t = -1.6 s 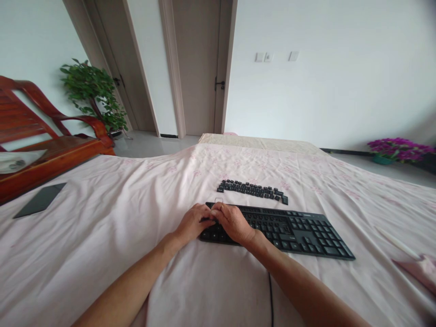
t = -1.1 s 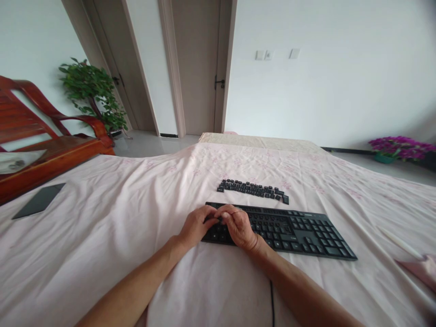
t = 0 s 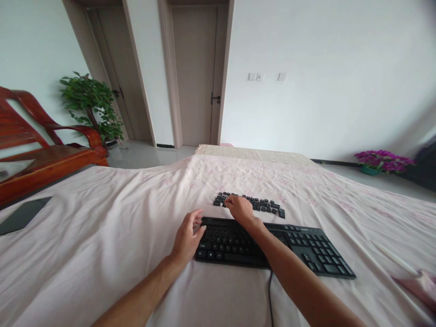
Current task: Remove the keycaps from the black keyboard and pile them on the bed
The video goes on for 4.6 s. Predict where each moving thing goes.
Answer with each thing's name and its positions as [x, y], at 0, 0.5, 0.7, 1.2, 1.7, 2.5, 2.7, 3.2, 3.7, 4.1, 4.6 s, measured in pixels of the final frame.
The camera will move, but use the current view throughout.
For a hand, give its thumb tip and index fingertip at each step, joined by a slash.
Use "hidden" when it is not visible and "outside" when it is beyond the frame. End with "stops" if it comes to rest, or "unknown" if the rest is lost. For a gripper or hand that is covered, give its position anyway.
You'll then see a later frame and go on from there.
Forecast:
small metal wire keycap puller: [228, 202] [226, 200] [226, 200] [227, 195] [219, 223] [221, 222] [227, 228] [242, 236] [213, 226] [233, 202] [231, 201]
black keycap: hidden hidden hidden hidden hidden hidden hidden [216, 225] [210, 229] [228, 205] [227, 205]
left hand: [201, 225]/[201, 211] [201, 226]/[203, 212] [201, 226]/[203, 212] [201, 226]/[204, 214] [209, 232]/[215, 229] [214, 240]/[216, 241] [219, 243]/[217, 242] [211, 234]/[213, 221] [212, 231]/[207, 214] [208, 230]/[206, 212] [208, 230]/[207, 214]
right hand: [229, 203]/[227, 204] [226, 203]/[225, 205] [227, 202]/[226, 204] [226, 194]/[226, 202] [220, 223]/[218, 224] [216, 231]/[215, 237] [220, 231]/[219, 240] [228, 226]/[222, 228] [215, 229]/[215, 230] [232, 203]/[231, 205] [231, 202]/[230, 204]

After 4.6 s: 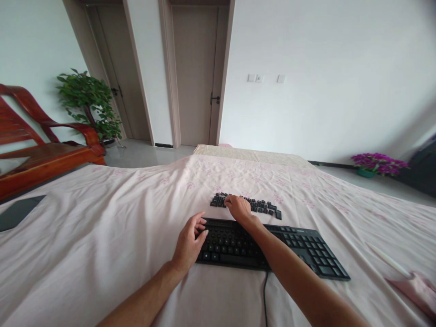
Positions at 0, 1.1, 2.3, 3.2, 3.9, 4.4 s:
small metal wire keycap puller: [228, 202] [228, 215] [219, 227] [230, 236] [232, 214] [233, 204]
black keycap: hidden hidden hidden [220, 235] [225, 216] [229, 207]
left hand: [204, 230]/[204, 214] [205, 232]/[210, 224] [216, 239]/[216, 242] [218, 239]/[219, 228] [213, 235]/[210, 215] [212, 238]/[214, 218]
right hand: [228, 203]/[227, 204] [230, 198]/[223, 209] [214, 236]/[215, 240] [225, 232]/[220, 235] [229, 215]/[228, 217] [233, 206]/[232, 207]

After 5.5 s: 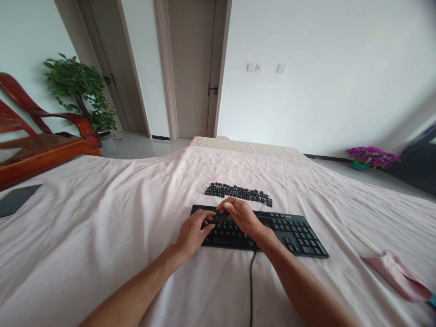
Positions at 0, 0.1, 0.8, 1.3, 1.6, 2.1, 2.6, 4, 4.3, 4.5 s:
small metal wire keycap puller: [221, 208] [221, 211] [226, 217] [242, 221] [226, 213] [223, 211] [232, 194] [227, 214] [227, 216] [234, 207]
black keycap: hidden hidden hidden [218, 219] [215, 217] [216, 216] [228, 196] stops
left hand: [211, 225]/[215, 214] [212, 227]/[216, 218] [220, 228]/[217, 229] [219, 220]/[221, 219] [215, 220]/[214, 206] [213, 220]/[211, 201] [212, 219]/[212, 202] [216, 225]/[222, 217] [217, 227]/[223, 221] [217, 226]/[223, 221]
right hand: [224, 202]/[218, 209] [222, 207]/[218, 215] [223, 217]/[219, 228] [229, 219]/[219, 221] [227, 210]/[218, 203] [221, 215]/[221, 214] [231, 195]/[230, 196] [227, 213]/[228, 217] [227, 213]/[227, 218] [225, 215]/[225, 221]

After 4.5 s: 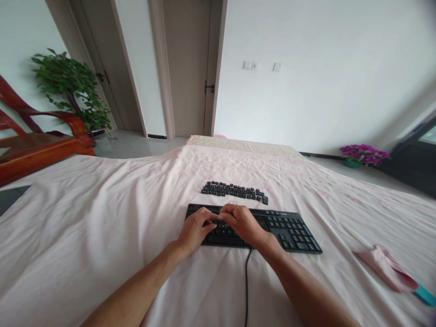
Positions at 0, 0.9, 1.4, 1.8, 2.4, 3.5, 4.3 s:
small metal wire keycap puller: [230, 205] [239, 217] [230, 209] [224, 217] [227, 211] [228, 219] [227, 217]
left hand: [213, 225]/[219, 219] [224, 224]/[222, 226] [218, 225]/[222, 211] [216, 224]/[220, 207] [217, 222]/[220, 209] [216, 217]/[211, 206] [215, 218]/[209, 206]
right hand: [220, 214]/[221, 220] [231, 215]/[226, 227] [233, 207]/[223, 201] [224, 222]/[224, 220] [225, 216]/[222, 215] [222, 217]/[220, 219] [220, 218]/[219, 214]

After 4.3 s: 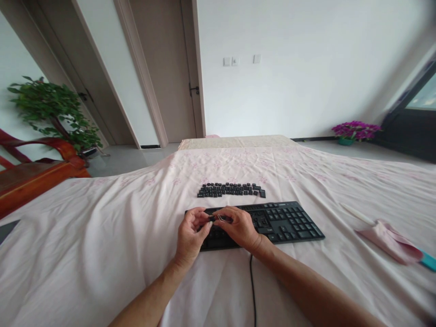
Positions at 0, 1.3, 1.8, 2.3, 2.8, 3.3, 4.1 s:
small metal wire keycap puller: [223, 219] [223, 219] [224, 222] [222, 215] [225, 216] [234, 194] [228, 192]
black keycap: [212, 219] [211, 217] [211, 218] [212, 217] [212, 217] [229, 199] [225, 195]
left hand: [210, 222]/[203, 210] [209, 220]/[207, 217] [209, 222]/[206, 219] [209, 219]/[209, 219] [210, 220]/[209, 219] [211, 222]/[212, 217] [210, 224]/[215, 222]
right hand: [216, 221]/[214, 217] [217, 217]/[214, 217] [218, 218]/[213, 217] [219, 214]/[213, 214] [218, 216]/[215, 214] [232, 198]/[233, 199] [227, 195]/[227, 196]

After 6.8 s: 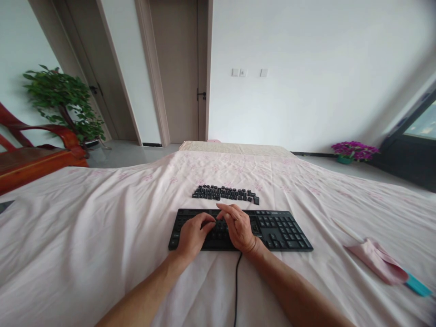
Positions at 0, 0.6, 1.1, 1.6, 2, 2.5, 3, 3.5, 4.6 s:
small metal wire keycap puller: [223, 216] [217, 221] [217, 219] [218, 221] [220, 221] [220, 220] [222, 224] stops
left hand: [213, 223]/[215, 222] [208, 215]/[209, 212] [209, 219]/[209, 212] [209, 215]/[209, 212] [207, 215]/[209, 212] [210, 219]/[210, 215] [209, 217]/[211, 215] [211, 220]/[213, 213] [210, 219]/[208, 218]
right hand: [227, 213]/[218, 205] [216, 216]/[211, 215] [216, 216]/[212, 215] [216, 218]/[210, 214] [215, 219]/[211, 215] [214, 220]/[214, 217] [216, 221]/[212, 220] stops

